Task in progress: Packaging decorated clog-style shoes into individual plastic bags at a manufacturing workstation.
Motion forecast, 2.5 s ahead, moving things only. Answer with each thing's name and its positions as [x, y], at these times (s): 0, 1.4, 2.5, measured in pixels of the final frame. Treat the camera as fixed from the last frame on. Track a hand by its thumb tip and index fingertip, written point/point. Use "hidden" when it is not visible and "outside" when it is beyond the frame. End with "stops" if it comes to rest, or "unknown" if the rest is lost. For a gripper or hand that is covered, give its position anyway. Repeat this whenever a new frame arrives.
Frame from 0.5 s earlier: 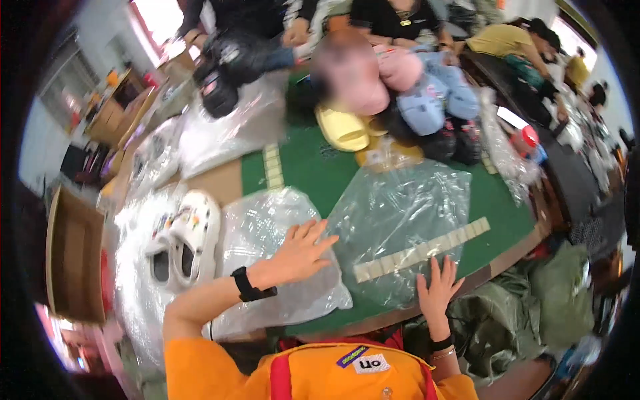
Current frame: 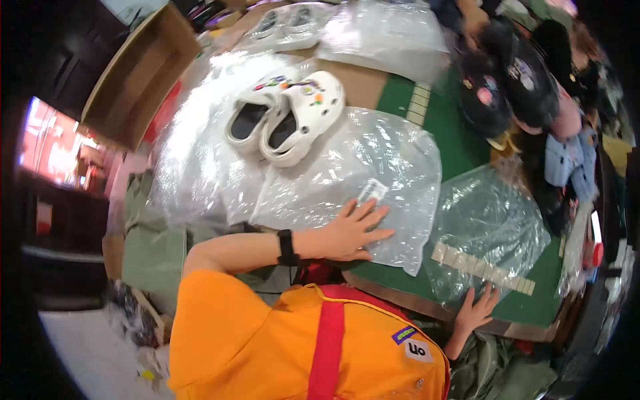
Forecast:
frosted plastic bag with barcode label: [352, 188] [429, 191] [493, 231]
white clog with colorful charms: [302, 117] [334, 134] [350, 142]
left hand: [368, 256]/[391, 230] [358, 170]/[374, 154] [404, 211]/[416, 200]
right hand: [474, 289]/[490, 283] [446, 251]/[450, 244] [454, 298]/[462, 290]

